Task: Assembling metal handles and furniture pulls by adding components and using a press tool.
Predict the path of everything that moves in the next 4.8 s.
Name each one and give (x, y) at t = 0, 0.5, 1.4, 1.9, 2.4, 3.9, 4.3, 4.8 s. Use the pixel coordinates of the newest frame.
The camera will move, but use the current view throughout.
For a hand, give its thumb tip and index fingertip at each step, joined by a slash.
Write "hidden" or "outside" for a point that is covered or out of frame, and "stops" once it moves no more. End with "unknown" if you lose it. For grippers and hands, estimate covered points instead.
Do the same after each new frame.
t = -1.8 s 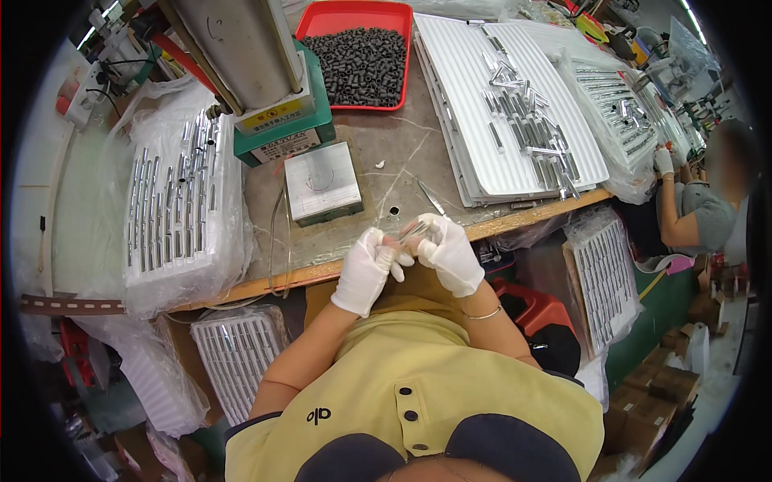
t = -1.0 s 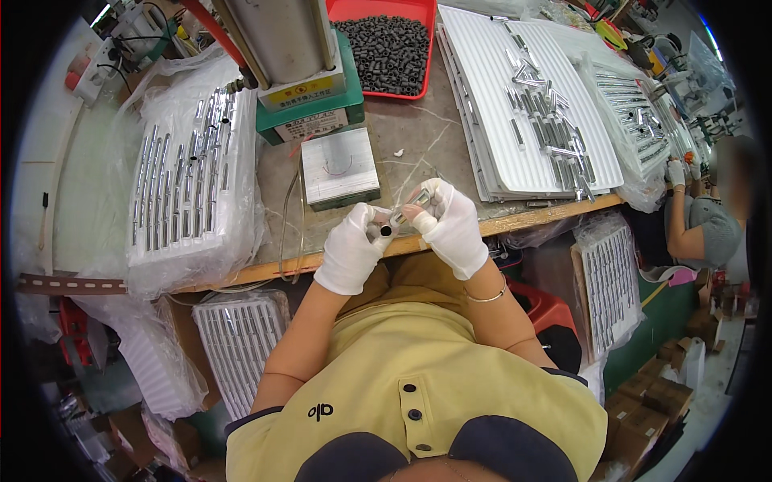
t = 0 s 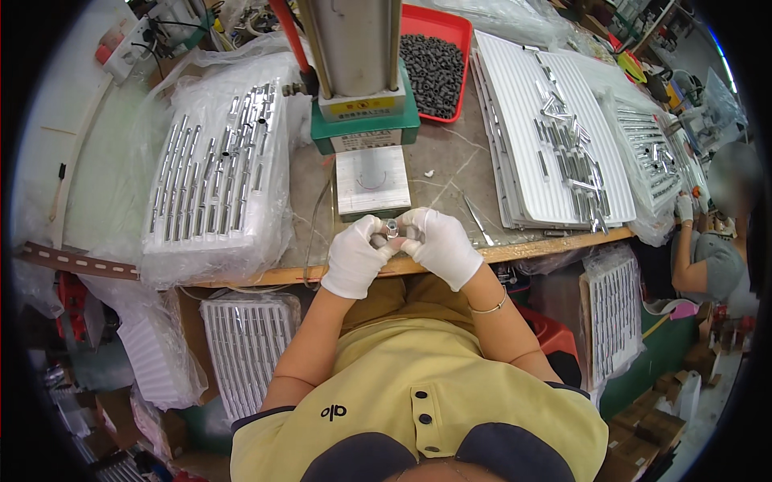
metal tweezers: (475, 219) (475, 219) (475, 219) (475, 219) (475, 219) (467, 196) (444, 120) (437, 148)
chrome tube sleeve: (391, 234) (379, 173) (370, 177) (370, 177) (370, 177) hidden hidden hidden
chrome handle piece: (392, 225) (379, 163) (369, 163) (369, 163) (369, 163) hidden hidden hidden
chrome tube sleeve: hidden hidden hidden hidden hidden (224, 214) (248, 222) (368, 211)
left hand: (400, 242)/(383, 234) (347, 218)/(337, 201) (273, 285)/(379, 237) (218, 226)/(214, 214) (287, 223)/(281, 210) (235, 217)/(220, 212) (260, 233)/(250, 220) (371, 229)/(365, 214)
right hand: (396, 246)/(399, 225) (378, 177)/(383, 167) (374, 291)/(364, 280) (483, 239)/(460, 239) (504, 234)/(479, 234) (474, 206)/(479, 203) (456, 129)/(459, 129) (463, 128)/(457, 122)

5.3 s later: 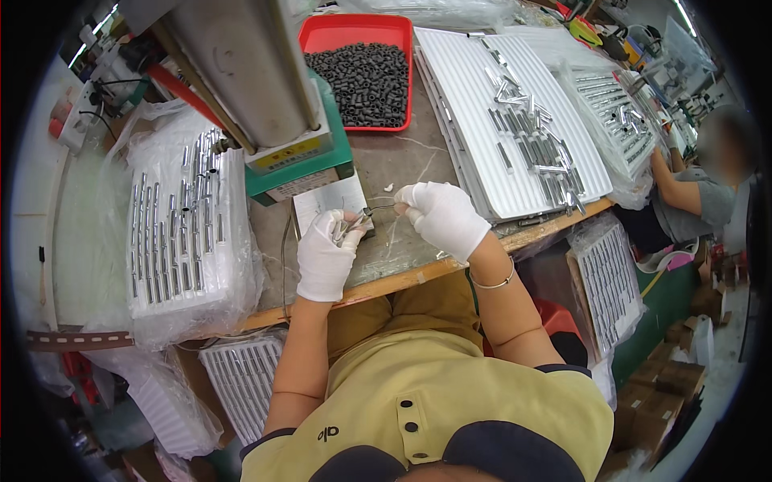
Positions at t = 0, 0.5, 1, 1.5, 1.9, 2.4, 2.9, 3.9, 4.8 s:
metal tweezers: (386, 206) (372, 132) (356, 126) (405, 128) (418, 134) (504, 148) (419, 184) (342, 195) hidden
chrome tube sleeve: (359, 219) (318, 234) (324, 258) (324, 254) (329, 253) (361, 236) (373, 232) (338, 206) (331, 205)
chrome handle piece: hidden hidden hidden hidden hidden (500, 154) (407, 207) (332, 189) (324, 194)
left hand: (360, 232)/(350, 222) (328, 248)/(317, 236) (328, 268)/(317, 259) (329, 264)/(322, 258) (335, 265)/(327, 256) (360, 248)/(353, 237) (374, 247)/(367, 237) (226, 256)/(210, 248) (323, 275)/(311, 264)
right hand: (406, 208)/(405, 211) (363, 133)/(359, 152) (344, 128)/(340, 140) (389, 126)/(382, 137) (401, 129)/(396, 142) (495, 160)/(510, 154) (418, 203)/(414, 191) (335, 215)/(342, 185) (411, 133)/(415, 137)

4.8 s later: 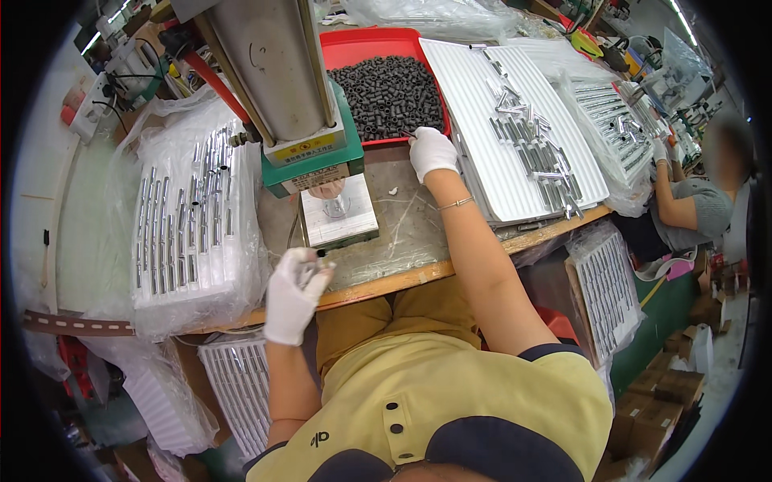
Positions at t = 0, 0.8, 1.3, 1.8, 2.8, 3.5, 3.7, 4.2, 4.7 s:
metal tweezers: hidden (406, 236) (552, 190) (408, 226) (370, 185) (363, 203) (370, 212) (416, 205) (400, 140)
chrome tube sleeve: (337, 207) (337, 207) (337, 207) (337, 207) (316, 211) (316, 248) (350, 272) hidden hidden
chrome handle piece: (332, 196) (332, 196) (332, 196) (332, 196) (312, 202) (301, 223) (352, 247) hidden hidden
chrome tube sleeve: (314, 260) (388, 239) (374, 235) (365, 239) (340, 203) stops
chrome handle piece: hidden hidden (548, 194) (396, 232) (335, 189) stops
left hand: (328, 270)/(317, 258) (385, 245)/(383, 235) (375, 249)/(370, 238) (371, 248)/(364, 235) (340, 209)/(324, 199) (304, 233)/(309, 226) (354, 261)/(360, 259) (327, 265)/(314, 259) (200, 269)/(177, 261)
right hand: (415, 139)/(419, 143) (423, 245)/(425, 244) (544, 203)/(555, 203) (405, 238)/(402, 223) (362, 198)/(369, 186) (350, 216)/(358, 180) (360, 235)/(356, 224) (405, 224)/(401, 214) (403, 140)/(407, 138)

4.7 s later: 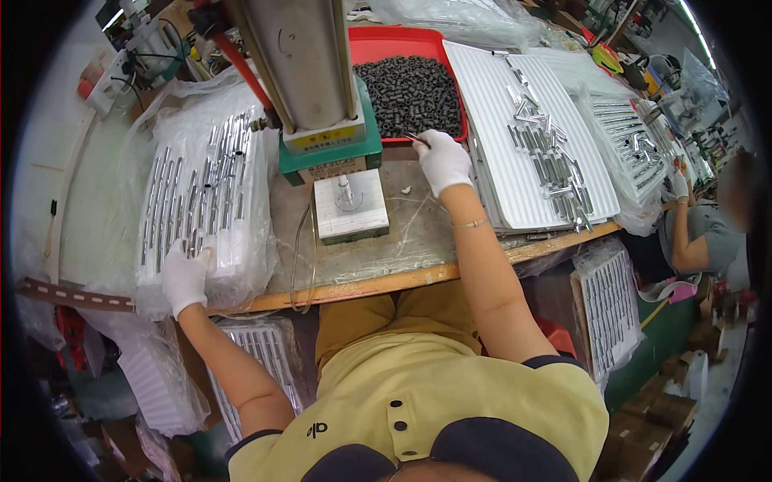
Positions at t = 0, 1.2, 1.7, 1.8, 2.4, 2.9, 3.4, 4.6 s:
metal tweezers: (417, 140) (419, 232) (561, 187) (557, 181) (413, 227) (376, 187) (369, 187) (408, 235)
chrome tube sleeve: (347, 196) (347, 196) (347, 196) (347, 196) (347, 196) (335, 202) (307, 219) hidden
chrome handle piece: (344, 183) (344, 183) (344, 183) (344, 183) (344, 183) (341, 186) (296, 207) hidden
chrome tube sleeve: (188, 247) (396, 234) (392, 235) (393, 233) (377, 237) (380, 188) (348, 199) (350, 196)
chrome handle piece: hidden hidden (558, 193) (552, 187) (407, 231) (384, 174) (347, 185) (346, 183)
bunch of chrome handles: hidden (375, 237) (368, 238) (369, 242) (357, 245) (332, 204) (299, 220) (364, 258)
left hand: (206, 251)/(184, 242) (395, 245)/(387, 234) (395, 250)/(388, 234) (393, 247)/(385, 230) (379, 246)/(371, 233) (356, 203)/(338, 184) (321, 222)/(314, 220) (388, 256)/(370, 259)
right hand: (420, 140)/(425, 138) (441, 239)/(443, 241) (563, 198)/(558, 187) (559, 191)/(555, 184) (409, 236)/(412, 221) (370, 197)/(378, 193) (359, 205)/(367, 186) (383, 251)/(393, 237)

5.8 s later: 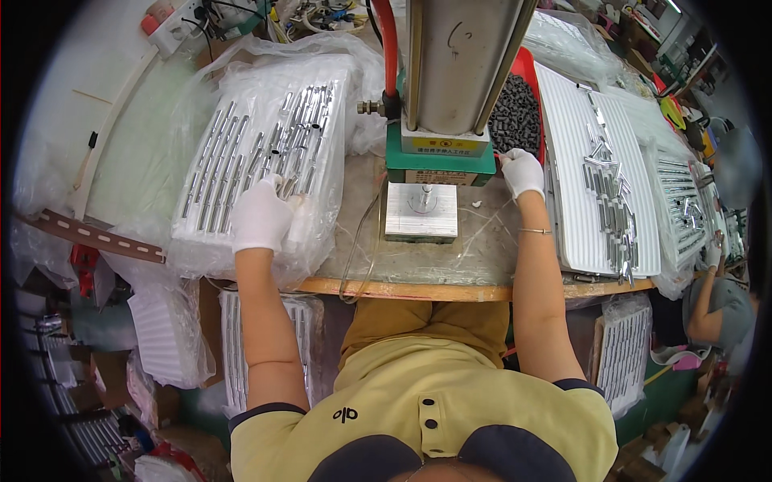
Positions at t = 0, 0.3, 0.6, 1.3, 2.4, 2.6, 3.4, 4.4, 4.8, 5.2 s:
metal tweezers: (499, 155) (489, 189) (469, 244) (651, 263) (470, 259) (464, 246) (427, 198) hidden hidden (361, 339)
chrome tube sleeve: (425, 200) (425, 200) (425, 200) (425, 200) (425, 200) (425, 200) (374, 218) hidden hidden hidden
chrome handle piece: (426, 189) (426, 189) (426, 189) (426, 189) (426, 189) (426, 189) (369, 206) hidden hidden hidden
chrome tube sleeve: (285, 187) (315, 197) (437, 240) (426, 234) (442, 256) (440, 248) (417, 204) stops
chrome handle piece: hidden hidden hidden (646, 271) (462, 257) (450, 244) (417, 187) stops
bunch of chrome handles: (317, 220) (291, 208) (412, 243) (403, 240) (423, 264) (413, 254) (363, 219) (436, 282) (431, 327) (384, 367)
left hand: (294, 198)/(278, 186) (312, 217)/(302, 201) (427, 250)/(419, 235) (424, 249)/(420, 238) (430, 256)/(432, 248) (437, 255)/(426, 246) (389, 225)/(381, 219) (451, 284)/(447, 290) (443, 342)/(440, 344) (415, 360)/(415, 344)
right hand: (501, 157)/(505, 161) (504, 204)/(500, 203) (484, 253)/(487, 250) (632, 262)/(644, 270) (486, 266)/(487, 255) (444, 260)/(452, 234) (416, 202)/(431, 183) (498, 219)/(461, 227) (519, 207)/(501, 221) (363, 349)/(359, 378)

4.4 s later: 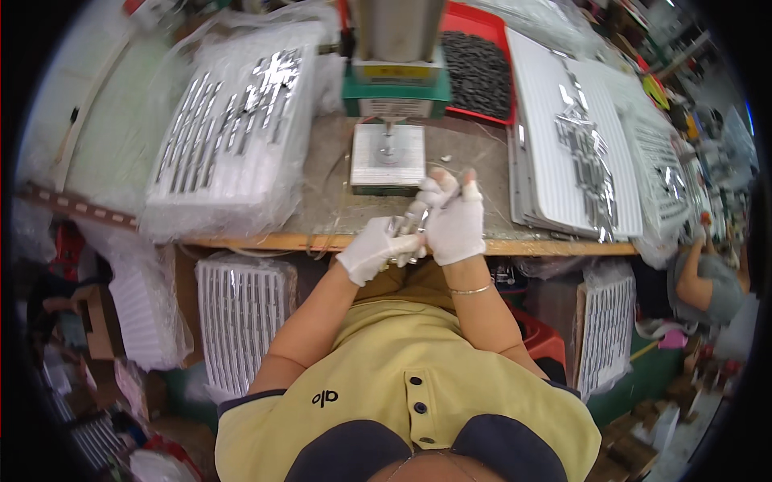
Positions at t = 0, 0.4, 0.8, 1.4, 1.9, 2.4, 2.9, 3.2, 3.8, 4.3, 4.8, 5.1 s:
bunch of chrome handles: (410, 231) (405, 278) (356, 321) (153, 353) (161, 365) (169, 323) (183, 278) (190, 280) (329, 313) (331, 263) (327, 252) (335, 251)
left hand: (426, 234)/(422, 242) (418, 293)/(415, 298) (389, 315)/(389, 298) (149, 343)/(149, 341) (155, 351)/(160, 355) (174, 303)/(176, 305) (189, 268)/(183, 267) (198, 278)/(192, 269) (345, 318)/(341, 298) (345, 272)/(345, 264) (343, 260)/(341, 256) (349, 258)/(347, 253)
right hand: (474, 170)/(436, 176) (495, 155)/(476, 165) (332, 295)/(331, 332) (363, 219)/(360, 228) (426, 201)/(441, 182) (456, 192)/(467, 181) (456, 192)/(463, 174) (454, 192)/(462, 177) (596, 317)/(608, 303) (597, 403)/(600, 400) (575, 421)/(572, 427) (514, 422)/(515, 436)

